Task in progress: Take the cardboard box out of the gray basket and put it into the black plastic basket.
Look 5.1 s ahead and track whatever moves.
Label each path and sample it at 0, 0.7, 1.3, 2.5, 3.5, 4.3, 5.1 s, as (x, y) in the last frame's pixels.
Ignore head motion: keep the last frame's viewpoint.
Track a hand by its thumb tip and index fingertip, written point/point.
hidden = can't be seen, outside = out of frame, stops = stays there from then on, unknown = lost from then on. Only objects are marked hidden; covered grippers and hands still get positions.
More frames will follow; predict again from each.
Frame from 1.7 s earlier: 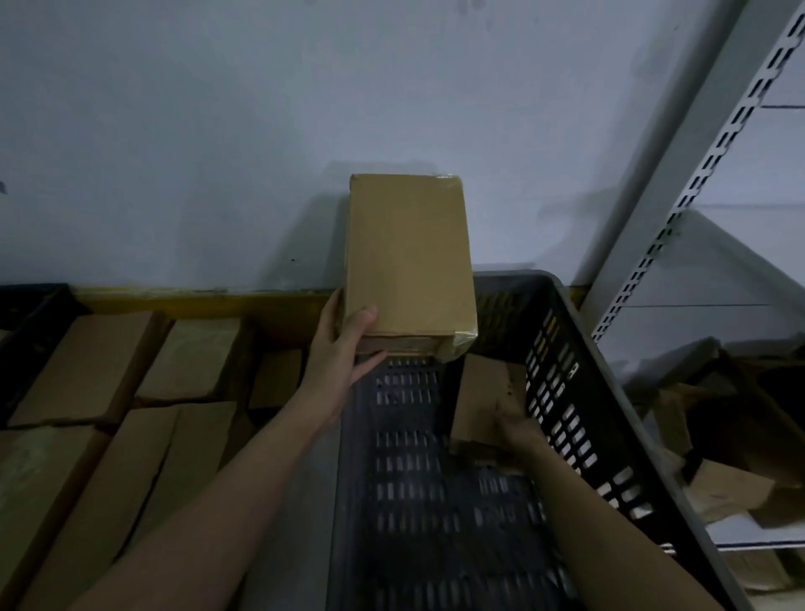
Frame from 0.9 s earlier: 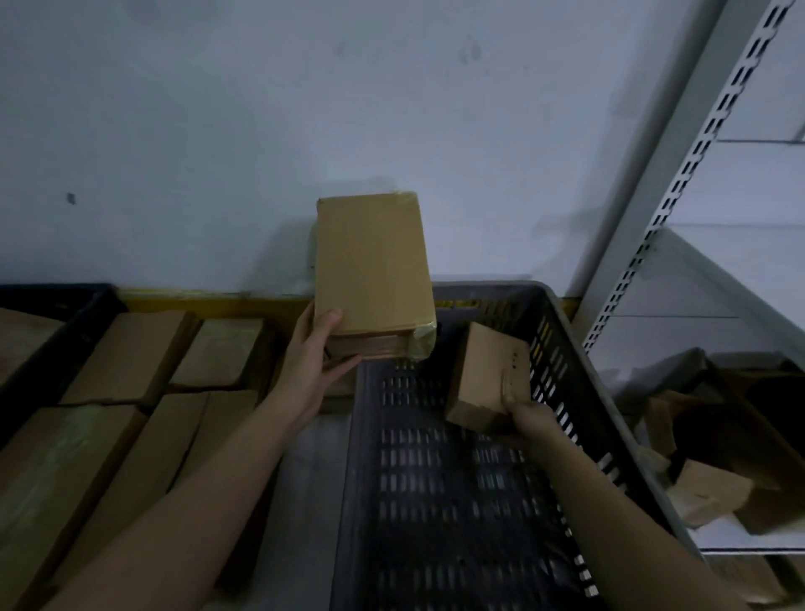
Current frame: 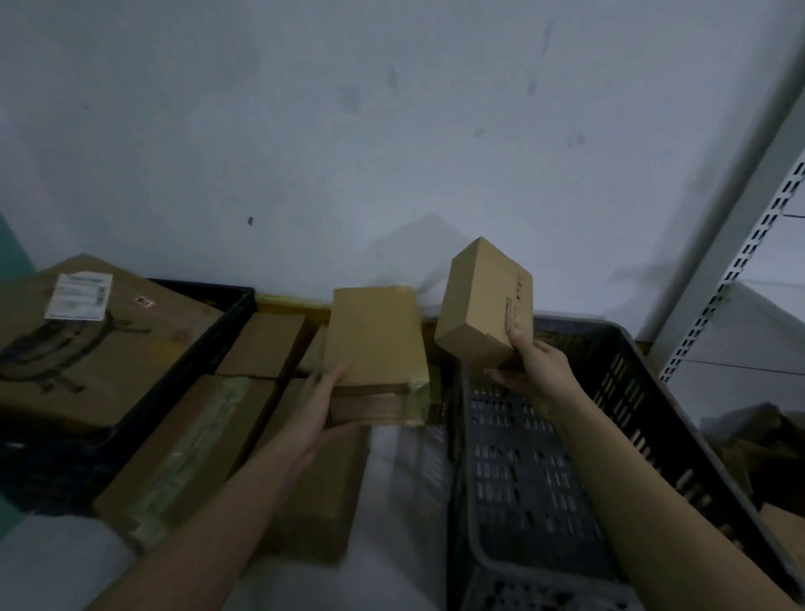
cardboard box with torn blue-and-white label: (376, 353) (414, 465) (400, 535) stops
small printed cardboard box with red sticker: (485, 304) (467, 357) (430, 371) (406, 462) (404, 471) stops
cardboard box with yellow tape: (189, 456) (189, 456) (189, 456) (189, 456) (189, 456) (231, 461) (192, 481)
left hand: (344, 363)/(340, 363) (379, 472)/(371, 470) (378, 466)/(380, 429) (306, 478)/(310, 445) (77, 554)/(75, 516) (121, 508)/(122, 519) (40, 456)/(53, 467)
right hand: (509, 331)/(507, 340) (488, 395)/(490, 398) (451, 391)/(454, 404) (375, 480)/(389, 450) (210, 520)/(220, 496) (195, 519)/(207, 506) (157, 462)/(186, 466)

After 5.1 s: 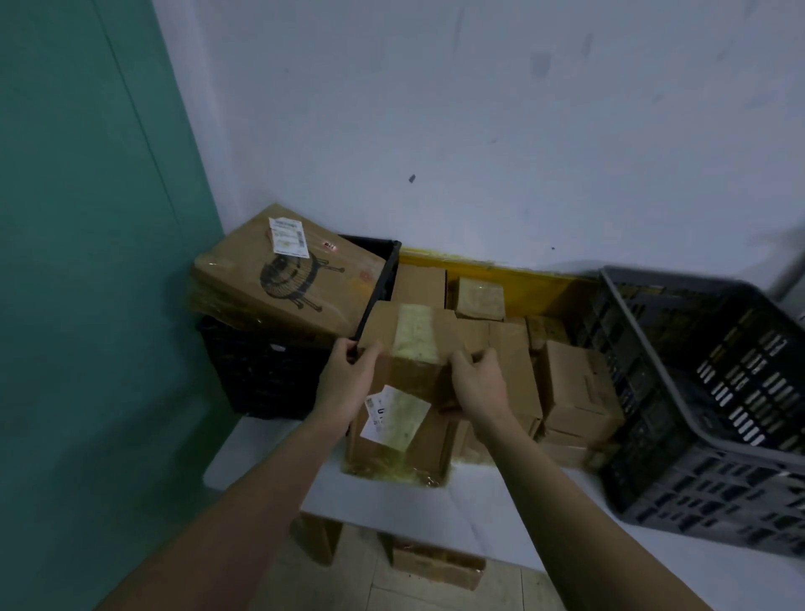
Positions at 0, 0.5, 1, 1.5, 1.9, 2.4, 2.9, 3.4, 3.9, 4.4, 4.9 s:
cardboard box with yellow tape: (405, 388) (438, 302) (445, 258) (446, 265) (457, 297) (415, 263) (415, 230) (550, 228) (771, 232) (789, 299) (655, 337)
left hand: (377, 338)/(371, 350) (406, 263)/(407, 263) (420, 268)/(411, 246) (360, 163)/(412, 205) (396, 341)/(410, 251) (376, 271)/(390, 272) (369, 273)/(362, 226) (516, 274)/(491, 218) (664, 272)/(650, 255) (695, 332)/(666, 310) (638, 344)/(613, 303)
right hand: (451, 350)/(460, 358) (498, 277)/(501, 277) (486, 279)/(506, 267) (485, 342)/(504, 296) (523, 282)/(495, 285) (451, 347)/(476, 286) (450, 255)/(460, 247) (591, 265)/(591, 249) outside outside (693, 341)/(691, 347)

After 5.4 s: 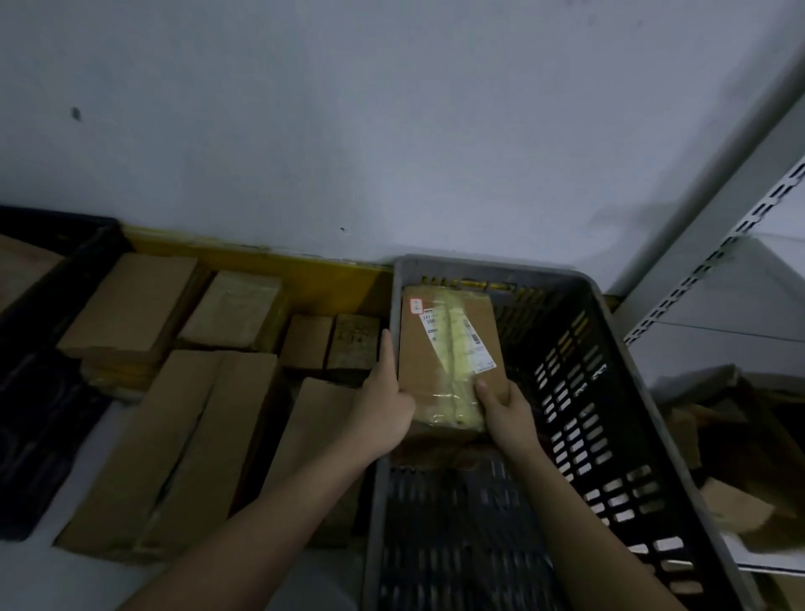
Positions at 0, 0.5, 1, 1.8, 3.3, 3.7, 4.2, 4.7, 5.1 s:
cardboard box with yellow tape: (450, 368) (449, 374) (451, 391) stops
clear-taped cardboard box with two white labels: (176, 451) (176, 451) (176, 451) (176, 451) (90, 492) outside (3, 363) outside (11, 348)
left hand: (402, 392)/(382, 327) (422, 377)/(383, 325) (358, 410)/(326, 367) outside/(16, 437) outside outside outside outside outside
right hand: (477, 381)/(487, 378) (481, 370)/(511, 358) (440, 382)/(442, 362) (111, 443)/(169, 392) (46, 515)/(117, 462) outside outside/(32, 423) outside outside

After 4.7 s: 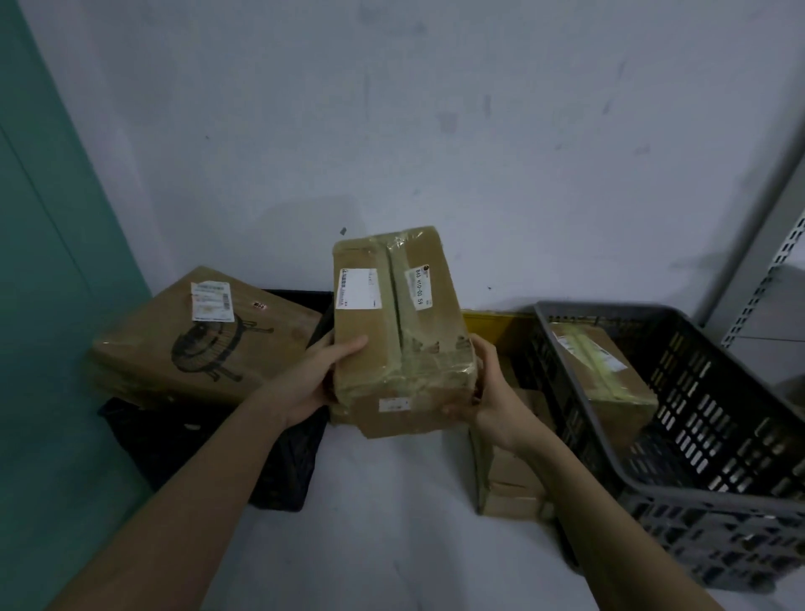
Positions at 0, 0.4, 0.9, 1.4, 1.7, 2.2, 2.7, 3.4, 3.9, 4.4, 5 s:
clear-taped cardboard box with two white labels: (401, 330) (419, 323) (429, 327) (603, 313) (740, 309) (781, 309) (783, 381) (687, 451) (679, 458) (662, 458) (680, 453)
left hand: (367, 334)/(375, 328) (387, 380)/(364, 310) (427, 348)/(418, 332) (586, 336)/(523, 302) (671, 273)/(618, 232) (676, 294)/(682, 300) (719, 361)/(676, 330) (635, 453)/(612, 418) (628, 440)/(590, 392) (619, 433)/(587, 390) (505, 392)/(479, 382)
right hand: (433, 417)/(457, 332) (436, 369)/(467, 322) (484, 321)/(499, 294) (668, 297)/(664, 285) (789, 284)/(772, 282) outside outside (731, 436)/(729, 405) (716, 478)/(709, 423) (706, 464)/(700, 426) (611, 366)/(597, 349)

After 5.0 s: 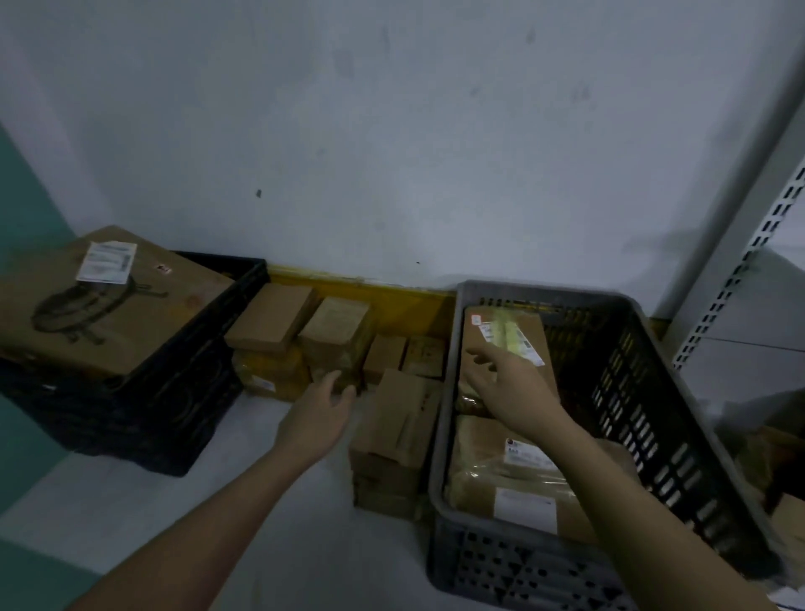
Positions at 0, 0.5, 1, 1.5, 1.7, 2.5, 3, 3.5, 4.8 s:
small printed cardboard box with red sticker: (396, 428) (396, 428) (390, 422) (355, 356) (349, 309) (355, 306) (366, 288) (529, 296) (569, 402)
left hand: (353, 382)/(342, 368) (345, 392)/(345, 380) (378, 413)/(387, 397) (347, 358)/(339, 332) (337, 344)/(328, 288) (311, 293)/(310, 291) (340, 267)/(332, 248) (470, 276)/(468, 265) (524, 391)/(521, 364)
right hand: (467, 364)/(466, 342) (378, 366)/(388, 353) (395, 407)/(416, 386) (381, 351)/(405, 336) (418, 335)/(411, 339) (380, 333)/(398, 331) (399, 318)/(415, 312) (575, 325)/(565, 327) (560, 433)/(557, 404)

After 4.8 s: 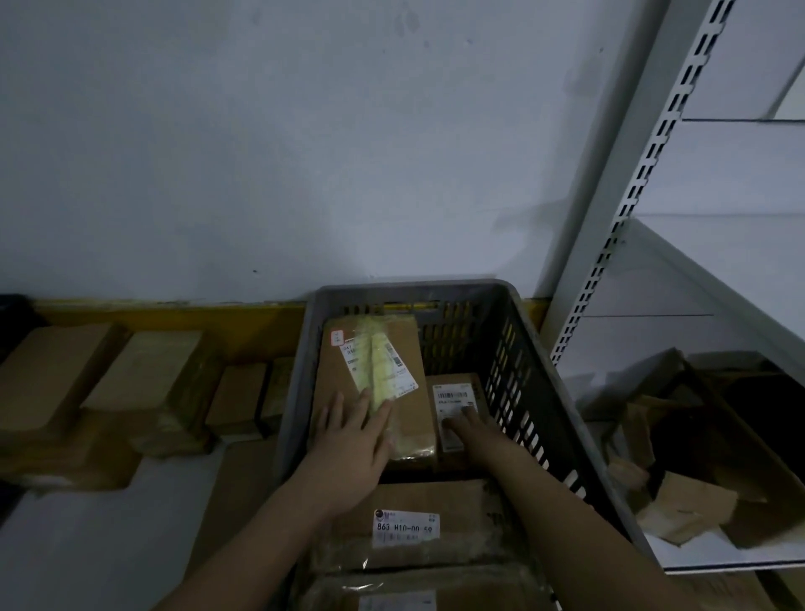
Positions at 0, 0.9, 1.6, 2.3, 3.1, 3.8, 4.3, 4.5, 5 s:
cardboard box with torn blue-and-white label: (233, 498) (233, 498) (227, 548) (237, 520) (111, 380) (61, 334) (113, 327) (118, 328) (276, 310)
left hand: (392, 434)/(390, 393) (379, 393)/(384, 369) (225, 490)/(200, 454) (211, 530)/(207, 522) (79, 401)/(89, 357) (37, 310)/(61, 296) (96, 324)/(75, 266) (94, 311)/(88, 269) (229, 286)/(238, 264)
right hand: (450, 456)/(446, 415) (430, 375)/(433, 395) (251, 455)/(284, 389) (276, 463)/(287, 386) (134, 396)/(172, 353) (148, 349)/(215, 291) (197, 344)/(207, 331) (204, 340)/(244, 293) (366, 344)/(376, 302)

